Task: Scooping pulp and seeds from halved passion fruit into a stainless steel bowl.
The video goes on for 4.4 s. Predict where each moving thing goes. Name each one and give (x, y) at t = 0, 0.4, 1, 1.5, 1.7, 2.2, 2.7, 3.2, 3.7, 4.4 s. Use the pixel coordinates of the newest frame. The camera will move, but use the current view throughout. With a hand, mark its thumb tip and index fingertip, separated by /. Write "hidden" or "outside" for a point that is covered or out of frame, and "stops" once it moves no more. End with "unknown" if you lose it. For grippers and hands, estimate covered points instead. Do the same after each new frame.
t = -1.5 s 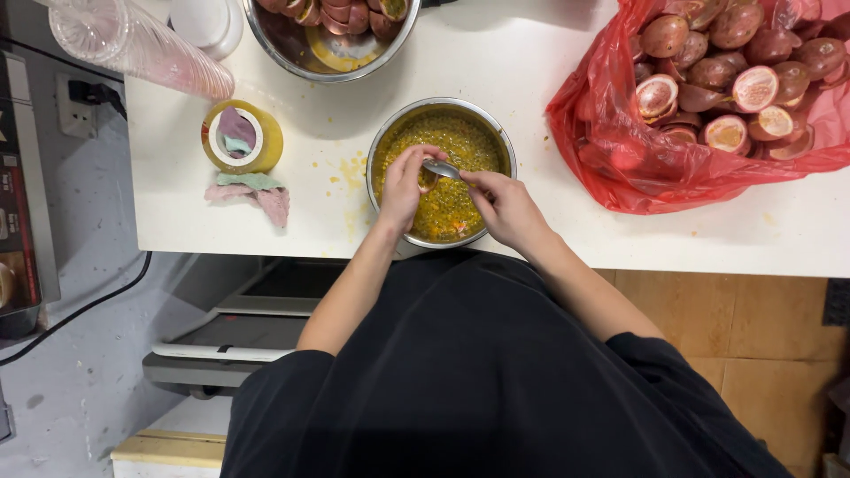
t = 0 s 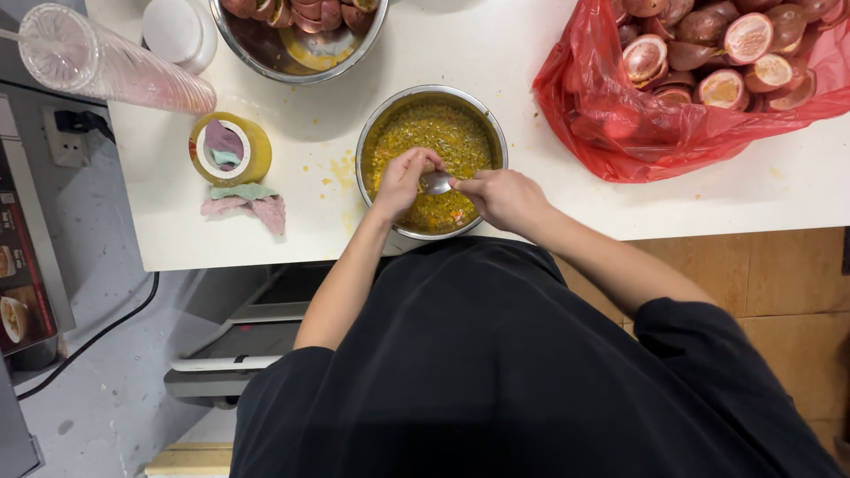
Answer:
metal spoon: (449, 183) (443, 177) (445, 173) (446, 178) (455, 186) (459, 168) (452, 186) (447, 187) (444, 183) (440, 193)
passion fruit half: (425, 174) (423, 172) (417, 165) (419, 166) (424, 167) (427, 163) (418, 169) (416, 171) (415, 170) (405, 168)
left hand: (424, 154)/(440, 163) (418, 151)/(435, 159) (415, 146)/(432, 153) (421, 148)/(435, 153) (429, 151)/(440, 154) (431, 152)/(444, 153) (419, 155)/(433, 157) (419, 158)/(430, 158) (418, 154)/(431, 157) (400, 152)/(415, 154)

